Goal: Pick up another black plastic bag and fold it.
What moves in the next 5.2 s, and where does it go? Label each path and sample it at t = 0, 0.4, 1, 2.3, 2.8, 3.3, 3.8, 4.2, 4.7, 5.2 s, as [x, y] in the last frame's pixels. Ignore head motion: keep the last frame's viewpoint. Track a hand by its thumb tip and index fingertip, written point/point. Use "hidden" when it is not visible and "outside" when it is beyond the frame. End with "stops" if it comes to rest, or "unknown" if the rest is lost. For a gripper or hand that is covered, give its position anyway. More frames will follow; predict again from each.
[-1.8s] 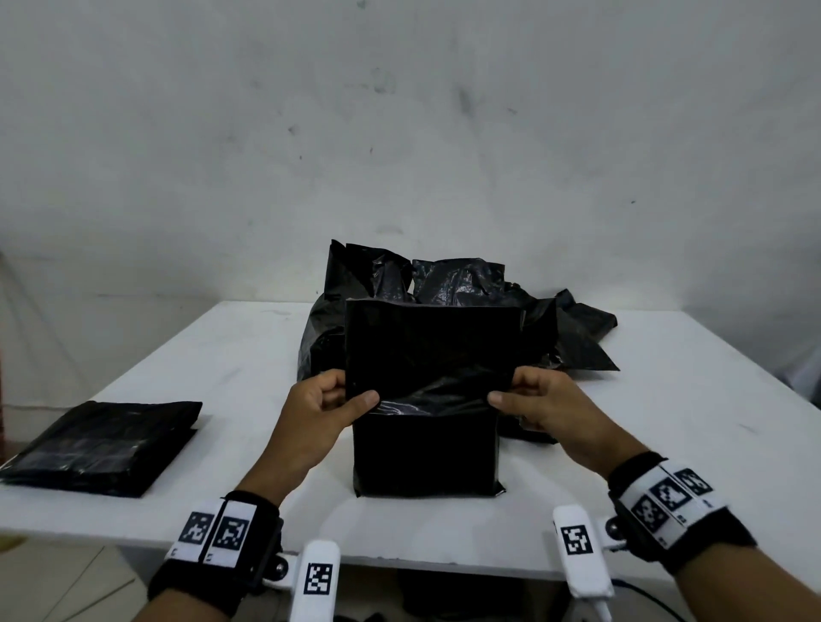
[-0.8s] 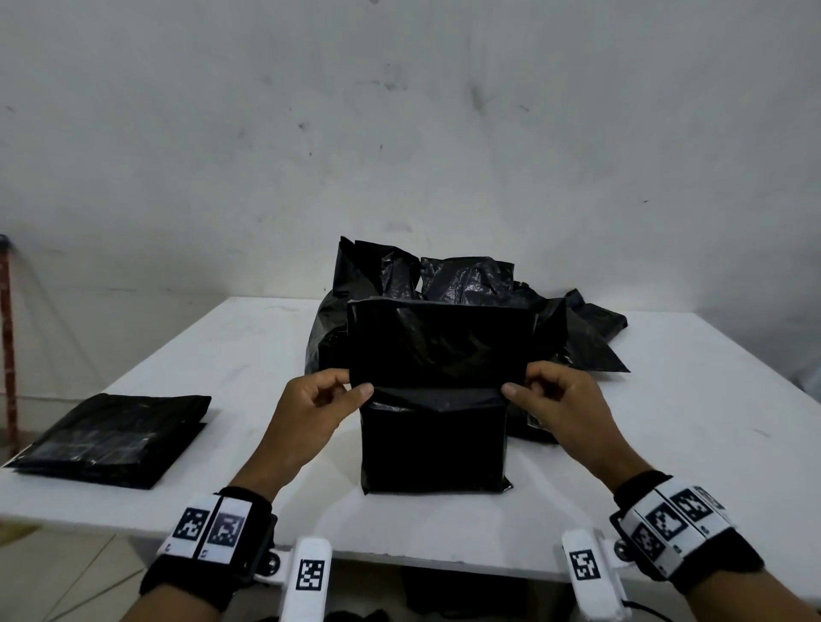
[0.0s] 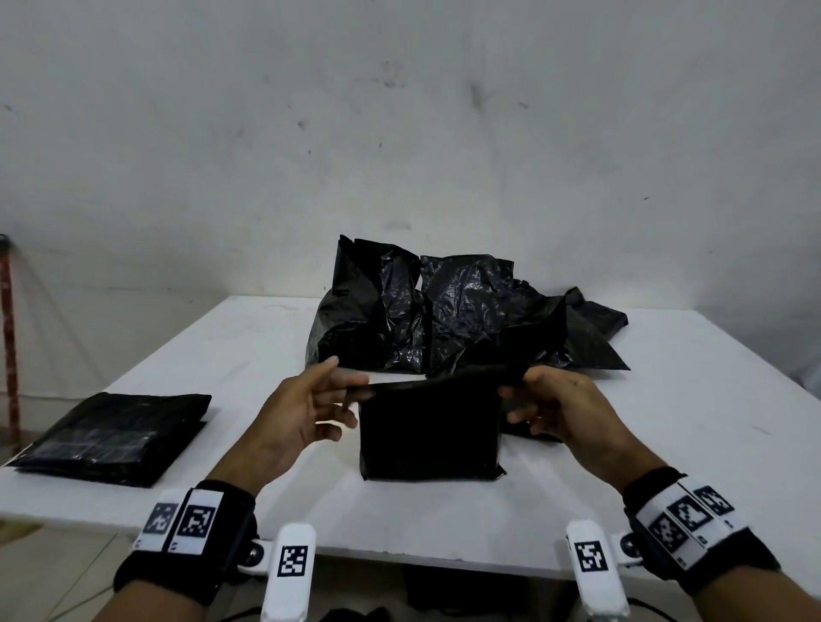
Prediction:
black plastic bag: [430, 425] [433, 433] [430, 431] [423, 436] [421, 423] [415, 418] [410, 416] [417, 411] [420, 419] [417, 424]
left hand: [339, 365]/[370, 382] [364, 394]/[365, 380] [363, 404]/[365, 384] [419, 426]/[433, 364] [420, 428]/[426, 359] [408, 419]/[386, 349] [398, 423]/[378, 351] [403, 463]/[381, 346] [409, 459]/[371, 335] [412, 437]/[417, 364]
right hand: [525, 375]/[505, 380] [510, 390]/[506, 377] [506, 399]/[504, 387] [474, 426]/[481, 384] [461, 382]/[463, 334] [464, 376]/[493, 329] [447, 380]/[442, 358] [455, 386]/[449, 349] [455, 402]/[447, 351] [448, 404]/[437, 349]

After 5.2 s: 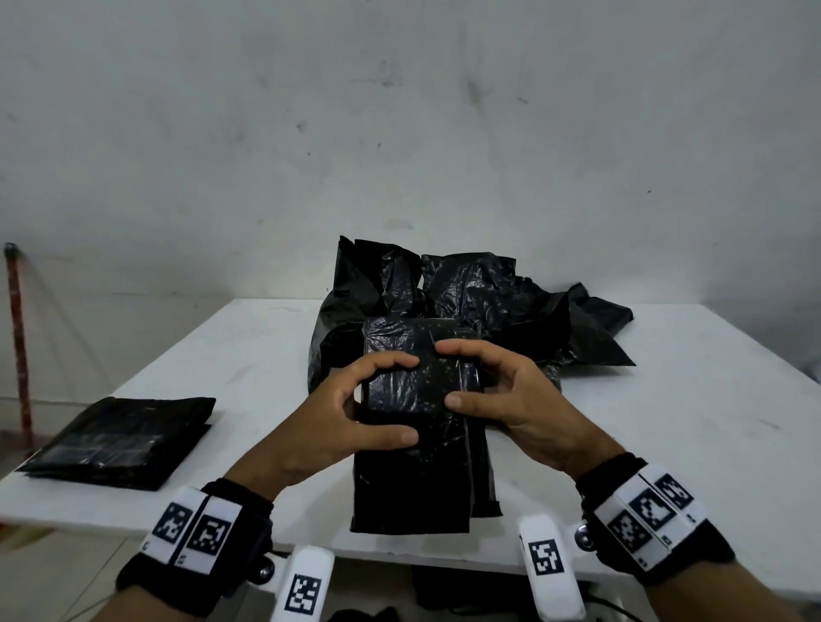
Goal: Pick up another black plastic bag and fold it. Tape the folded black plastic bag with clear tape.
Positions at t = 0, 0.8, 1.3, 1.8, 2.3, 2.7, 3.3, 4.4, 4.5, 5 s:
black plastic bag: [418, 425] [459, 434] [662, 521] [759, 592] [741, 594] [739, 596] [708, 580] [711, 587] [714, 591] [721, 595]
left hand: [413, 438]/[417, 364] [454, 453]/[458, 365] [656, 541]/[657, 429] outside/[728, 482] outside/[725, 489] outside/[739, 501] [701, 603]/[708, 491] [707, 617]/[710, 500] [711, 620]/[714, 503] outside/[725, 506]
right hand: [449, 404]/[437, 349] [490, 416]/[481, 353] outside outside outside outside outside outside outside outside

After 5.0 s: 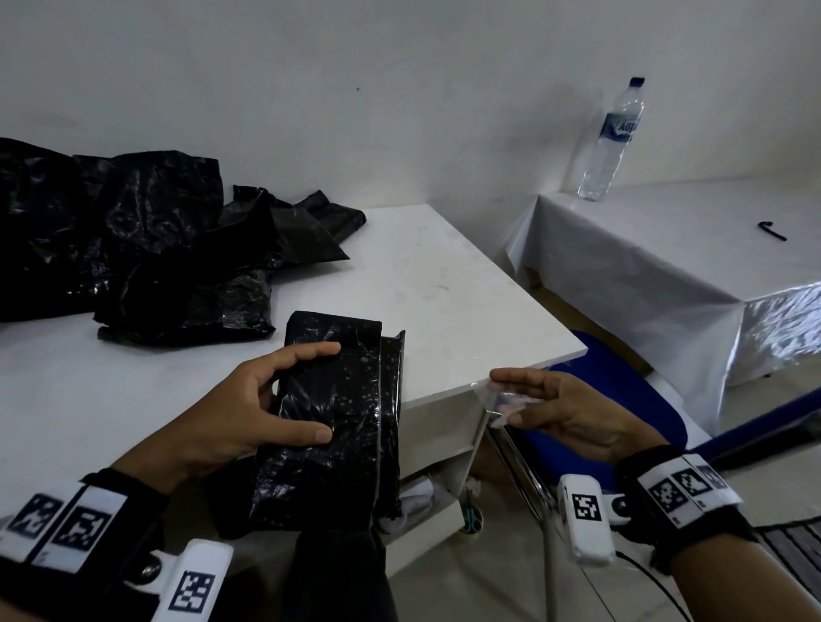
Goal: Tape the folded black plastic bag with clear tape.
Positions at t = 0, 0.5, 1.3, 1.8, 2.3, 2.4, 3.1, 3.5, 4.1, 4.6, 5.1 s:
black plastic bag: [327, 419] [337, 409] [246, 389] [239, 392] [232, 399] [233, 400] [222, 396] [219, 388] [150, 396] [84, 382] [61, 386]
strip of clear tape: [495, 399] [447, 352] [296, 363] [295, 362] [295, 364] [290, 364] [281, 365] [277, 353] [162, 336] [84, 329] [55, 338]
left hand: [324, 442]/[339, 349] [332, 432]/[335, 337] [248, 417]/[240, 305] [243, 423]/[232, 305] [245, 429]/[236, 304] [246, 428]/[237, 303] [221, 426]/[217, 299] [215, 414]/[202, 288] [149, 352]/[136, 309] [75, 342]/[19, 306] [11, 344]/outside
right hand: [515, 426]/[493, 380] [478, 401]/[458, 312] [306, 425]/[313, 312] [294, 425]/[296, 309] [287, 436]/[286, 314] [271, 390]/[281, 308] [302, 390]/[272, 325] [269, 373]/[257, 309] [200, 372]/[210, 305] [164, 338]/[184, 317] [187, 333]/[192, 324]

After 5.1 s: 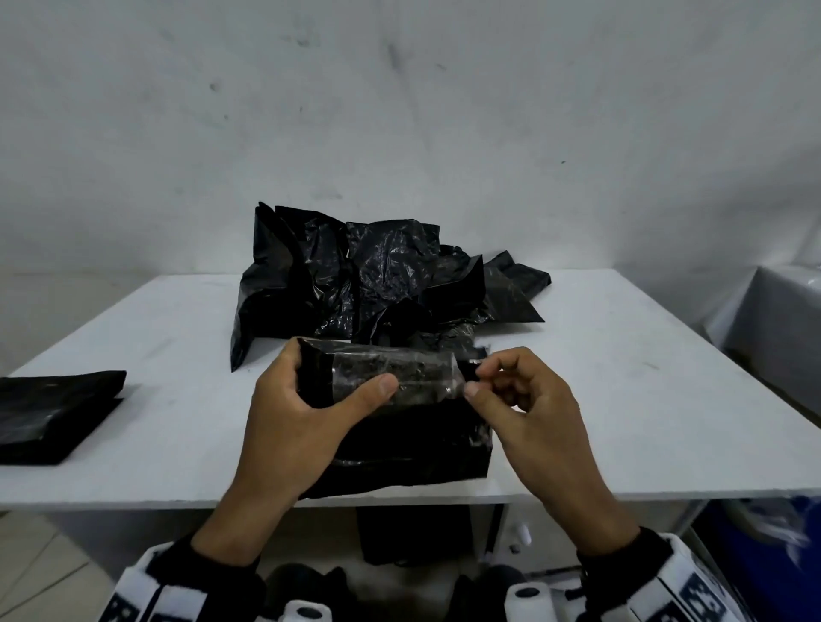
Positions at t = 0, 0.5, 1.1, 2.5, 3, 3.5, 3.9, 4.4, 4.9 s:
black plastic bag: [395, 415] [382, 416] [373, 418] [360, 420] [354, 424] [363, 434] [370, 443] [392, 470] [373, 473]
strip of clear tape: [395, 377] [386, 381] [374, 380] [370, 389] [358, 382] [362, 388] [364, 402] [392, 429] [375, 441]
left hand: [387, 381]/[351, 344] [389, 395]/[354, 359] [369, 389]/[338, 344] [359, 385]/[314, 337] [340, 388]/[318, 351] [332, 388]/[321, 364] [347, 401]/[335, 386] [368, 429]/[362, 380] [379, 476]/[379, 423]
right hand: [469, 387]/[480, 381] [449, 373]/[454, 390] [427, 388]/[445, 369] [443, 394]/[462, 381] [429, 382]/[458, 369] [433, 387]/[441, 356] [437, 370]/[454, 361] [430, 392]/[436, 390] [368, 473]/[379, 420]

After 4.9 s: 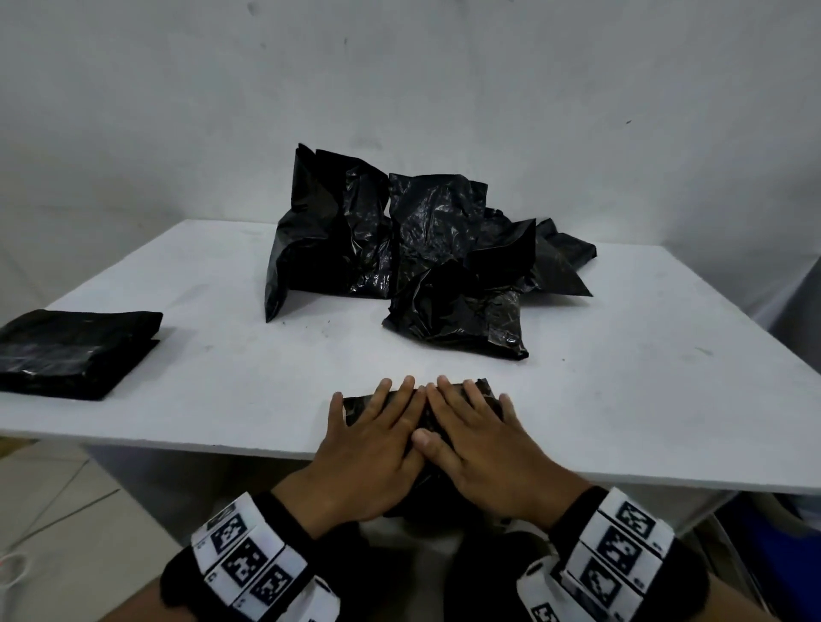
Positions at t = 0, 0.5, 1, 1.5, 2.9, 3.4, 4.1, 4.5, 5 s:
black plastic bag: [421, 436] [417, 443] [426, 445] [427, 424] [438, 405] [439, 407] [445, 401] [445, 406] [373, 377]
strip of clear tape: [423, 404] [415, 411] [409, 419] [419, 443] [430, 427] [430, 428] [442, 422] [443, 424] [359, 404]
left hand: [427, 439]/[425, 386] [423, 439]/[403, 383] [405, 427]/[377, 412] [408, 433]/[374, 359] [448, 473]/[449, 414] [392, 441]/[395, 402] [436, 435]/[432, 381] [406, 383]/[381, 355] [321, 371]/[322, 326]
right hand: [424, 437]/[425, 383] [414, 432]/[438, 383] [442, 414]/[441, 356] [449, 458]/[434, 386] [469, 457]/[478, 401] [475, 466]/[476, 404] [462, 418]/[471, 377] [497, 385]/[509, 371] [435, 376]/[448, 340]

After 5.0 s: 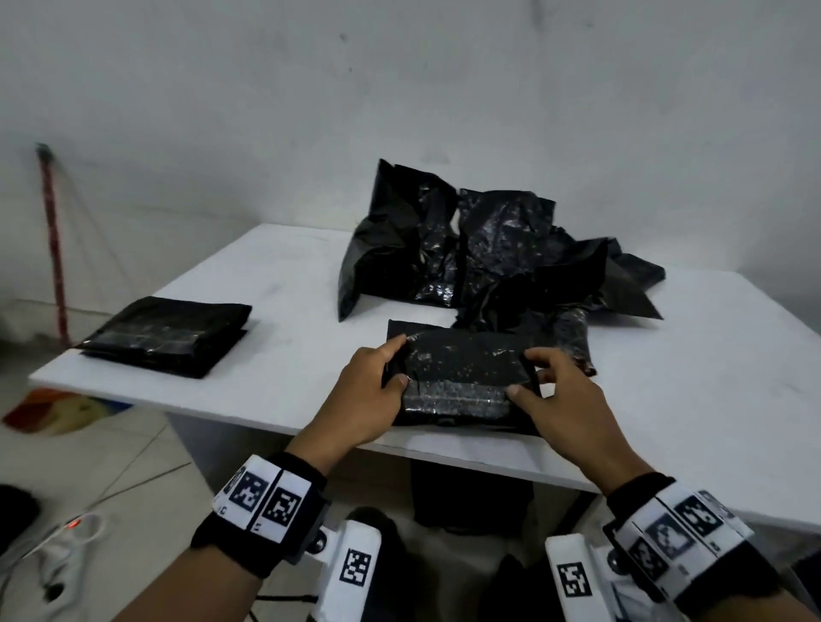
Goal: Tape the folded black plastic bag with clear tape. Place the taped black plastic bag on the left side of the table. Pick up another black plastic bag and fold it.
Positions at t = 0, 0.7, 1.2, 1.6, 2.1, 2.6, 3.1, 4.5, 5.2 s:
black plastic bag: [462, 377] [247, 325] [145, 307] [144, 307] [162, 302] stops
strip of clear tape: [458, 399] [226, 332] [125, 308] [120, 305] [146, 300] stops
black plastic bag: [381, 244] [381, 244] [381, 244] [381, 244] [381, 244] [383, 249] [385, 249] [456, 317] [467, 326]
left hand: [402, 369]/[403, 328] [221, 315]/[216, 298] [118, 311]/[121, 295] [116, 291]/[128, 285] [176, 303]/[164, 284] [280, 257]/[281, 252] [322, 245]/[319, 231] [435, 329]/[429, 300] [412, 296]/[420, 286]
right hand: [510, 384]/[522, 351] [306, 337]/[315, 318] [193, 313]/[207, 296] [184, 311]/[199, 287] [176, 320]/[199, 294] [339, 290]/[356, 287] [374, 267]/[379, 266] [495, 318]/[503, 283] [510, 326]/[511, 297]

